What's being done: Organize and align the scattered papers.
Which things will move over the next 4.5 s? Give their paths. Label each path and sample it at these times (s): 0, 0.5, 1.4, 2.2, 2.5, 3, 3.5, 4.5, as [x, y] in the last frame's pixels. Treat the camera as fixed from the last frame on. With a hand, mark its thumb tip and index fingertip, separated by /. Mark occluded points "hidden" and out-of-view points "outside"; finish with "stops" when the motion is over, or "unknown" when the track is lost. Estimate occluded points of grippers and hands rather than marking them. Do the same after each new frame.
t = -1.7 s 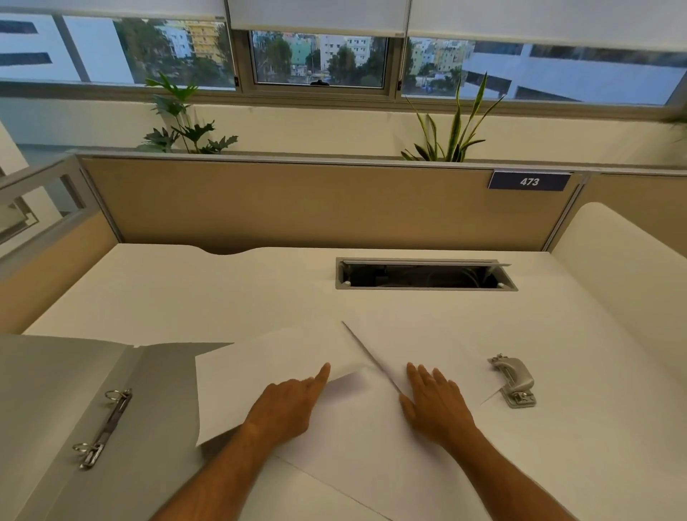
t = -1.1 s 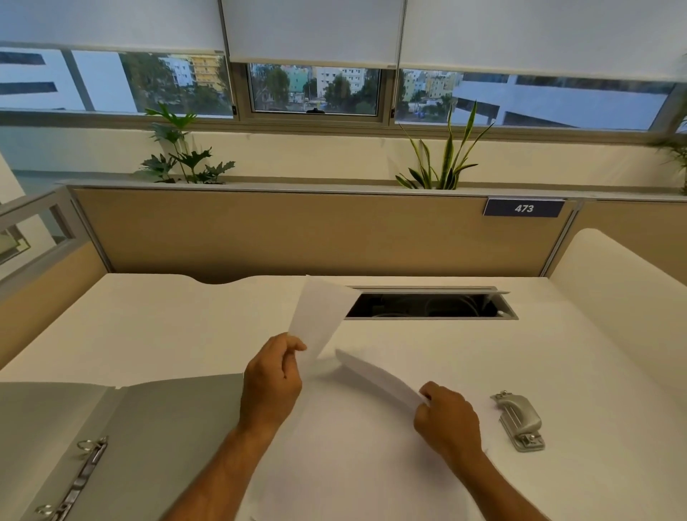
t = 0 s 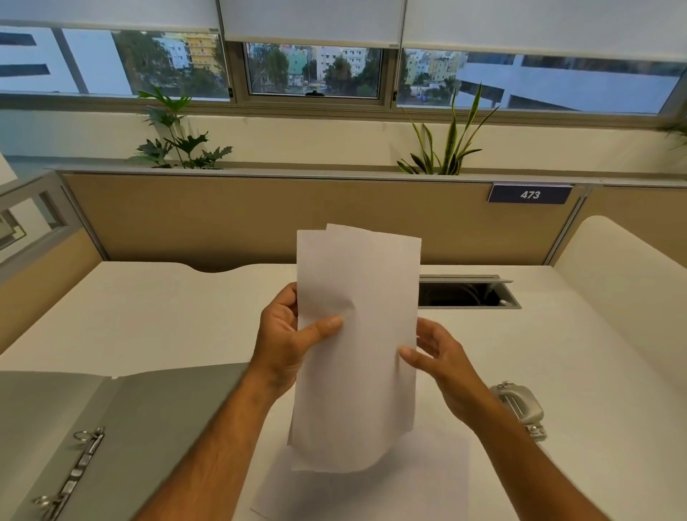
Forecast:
white paper stack: [386, 489] [386, 489] [385, 461] [386, 352] [389, 345] [383, 340] [379, 350] [379, 348]
white paper sheet: [356, 346] [376, 340] [495, 313] hidden hidden hidden hidden hidden
left hand: [339, 319]/[323, 286] [334, 315]/[316, 307] [371, 432]/[363, 415] [339, 344]/[332, 342] [347, 353]/[320, 326] [342, 336]/[314, 310] [339, 357]/[319, 337] [346, 342]/[335, 341]
right hand: [397, 346]/[405, 321] [422, 340]/[421, 334] [522, 330]/[525, 321] [446, 364]/[435, 357] [437, 344]/[427, 340] [427, 345]/[436, 326] [420, 358]/[429, 337] [423, 336]/[462, 293]

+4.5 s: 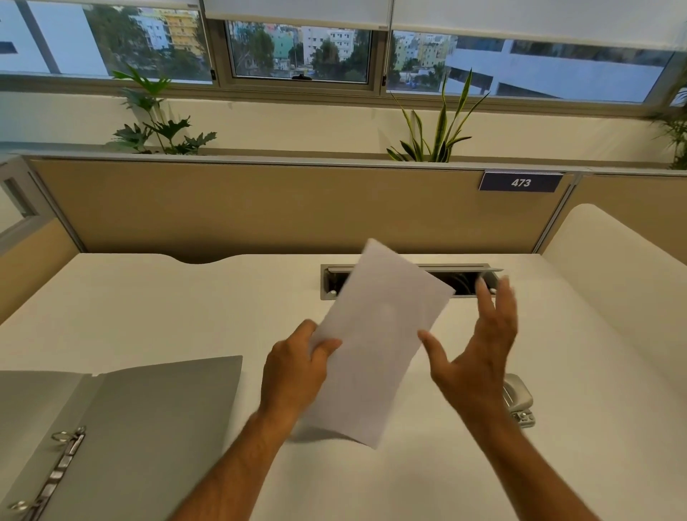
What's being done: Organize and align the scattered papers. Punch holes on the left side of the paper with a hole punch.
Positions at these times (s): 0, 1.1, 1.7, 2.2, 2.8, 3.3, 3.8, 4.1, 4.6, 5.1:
white paper stack: [372, 344] [348, 314] [361, 338] [359, 339] [362, 363] [399, 403] [446, 413] [456, 417] [459, 416] [465, 410]
metal hole punch: [517, 400] [517, 400] [517, 400] [517, 400] [517, 400] [517, 400] [533, 395] [541, 394] [539, 394] [533, 393]
left hand: [337, 335]/[326, 334] [315, 327]/[308, 325] [316, 334]/[305, 321] [319, 342]/[306, 326] [325, 357]/[316, 349] [356, 389]/[348, 385] [403, 402]/[395, 397] [413, 403]/[403, 399] [414, 401]/[401, 395] [421, 395]/[409, 392]
right hand: [416, 327]/[456, 284] [401, 324]/[397, 313] [399, 340]/[404, 324] [393, 347]/[401, 328] [398, 356]/[396, 347] [485, 358]/[489, 357] [518, 383]/[522, 387] stops

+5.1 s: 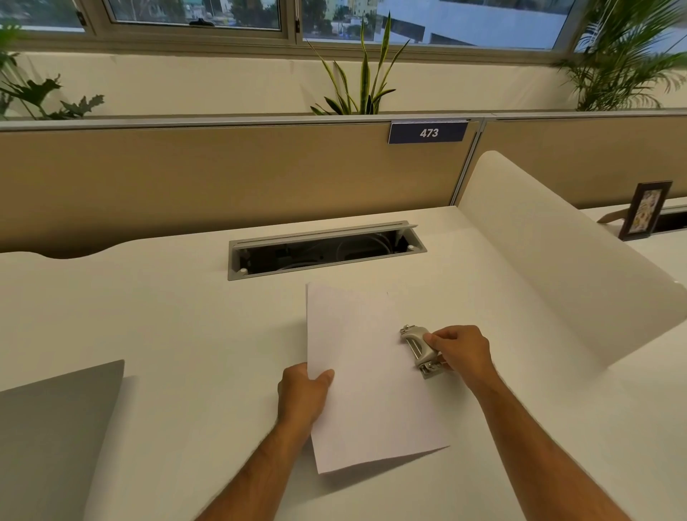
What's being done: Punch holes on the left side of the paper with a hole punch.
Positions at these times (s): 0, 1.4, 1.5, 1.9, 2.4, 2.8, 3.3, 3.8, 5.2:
white paper stack: [367, 376] [379, 383] [381, 386] [379, 386] [378, 383] stops
left hand: [331, 367]/[321, 364] [342, 377]/[333, 374] [343, 379]/[335, 376] [345, 381]/[337, 378] [343, 378]/[336, 375] stops
right hand: [424, 336]/[428, 341] [424, 335]/[427, 342] [425, 336]/[427, 342] [424, 337]/[427, 342] [426, 338]/[430, 345] [422, 312]/[434, 335] [415, 306]/[422, 324] [421, 294]/[426, 309] [423, 302]/[440, 301]

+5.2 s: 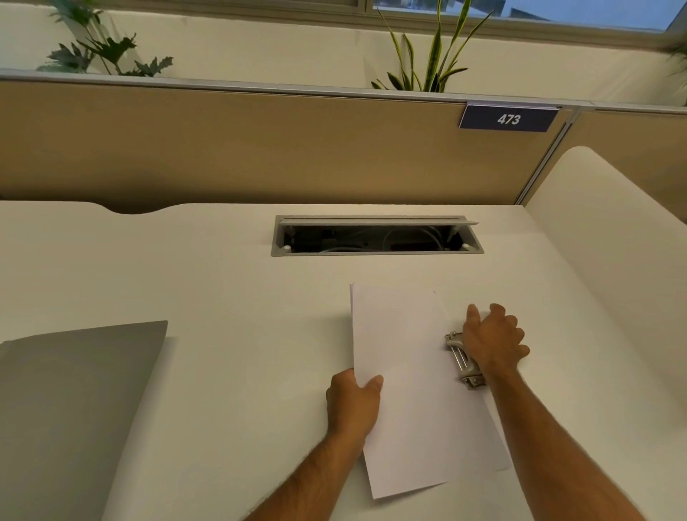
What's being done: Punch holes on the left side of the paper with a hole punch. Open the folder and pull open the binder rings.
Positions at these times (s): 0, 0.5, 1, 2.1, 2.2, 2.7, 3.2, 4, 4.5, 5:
white paper stack: [416, 387] [388, 388] [335, 366] [319, 473] [310, 450] [330, 428] [345, 461] [353, 463] [348, 460] [356, 439]
metal hole punch: [468, 359] [451, 376] [451, 376] [451, 376] [451, 376] [451, 376] [451, 371] [465, 362] stops
gray ring binder: [68, 424] [68, 424] [68, 424] [68, 424] [68, 424] [68, 424] [68, 424] [68, 424] [68, 424] outside
left hand: [377, 373]/[367, 368] [349, 369]/[339, 361] [304, 355]/[303, 351] [317, 332]/[319, 339] [298, 334]/[299, 346] [283, 367]/[288, 383] [292, 388]/[293, 404] [299, 384]/[302, 399] [300, 382]/[299, 406] [165, 409]/[145, 358]
right hand: [474, 310]/[493, 311] [471, 291]/[485, 286] [395, 337]/[407, 329] [365, 319]/[373, 263] [389, 295]/[428, 244] [404, 380]/[406, 378] [438, 362]/[480, 351] [454, 377]/[486, 360] [339, 428]/[355, 378] [339, 431]/[355, 377]

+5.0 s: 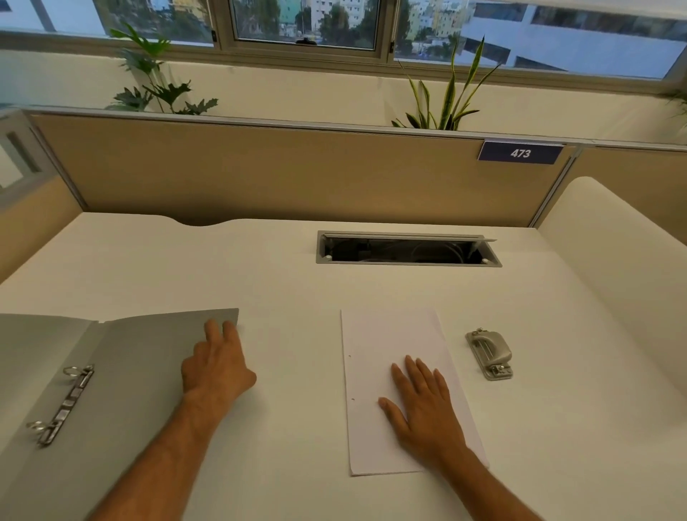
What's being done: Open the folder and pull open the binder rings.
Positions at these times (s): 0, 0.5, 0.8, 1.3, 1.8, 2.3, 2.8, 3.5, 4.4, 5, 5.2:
gray ring binder: [86, 408] [104, 413] [176, 399] [238, 377] [246, 378] [244, 379] [268, 381] stops
left hand: [243, 375]/[226, 334] [263, 369]/[251, 329] [337, 355]/[326, 314] [398, 344]/[385, 309] [363, 324]/[351, 305] [274, 422]/[251, 324] [293, 434]/[278, 341] stops
right hand: [386, 399]/[395, 360] [386, 399]/[394, 361] [385, 400]/[393, 360] [378, 415]/[392, 372] [394, 389]/[396, 361] [391, 367]/[396, 363] [407, 378]/[425, 373] [288, 408]/[308, 325] [289, 405]/[296, 322] [299, 363]/[310, 356] [291, 366]/[302, 376]

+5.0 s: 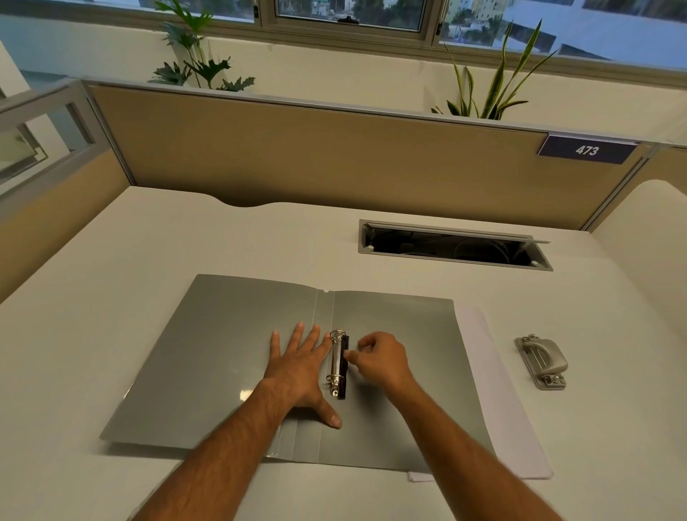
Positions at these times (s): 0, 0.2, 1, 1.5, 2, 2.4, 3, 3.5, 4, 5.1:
left hand: [339, 421]/[327, 332] [338, 421]/[327, 332] [339, 421]/[326, 332] [340, 420]/[327, 332] [340, 421]/[327, 333] [340, 418]/[325, 331] [343, 419]/[326, 323] [340, 386]/[334, 323] [337, 384]/[334, 328] [344, 404]/[323, 321]
right hand: [346, 354]/[356, 347] [337, 356]/[347, 366] [336, 359]/[352, 363] [337, 355]/[351, 360] [337, 354]/[346, 359] [327, 352]/[335, 355] [335, 383]/[347, 334] [334, 384]/[339, 328] [336, 381]/[341, 332] [348, 382]/[356, 319]

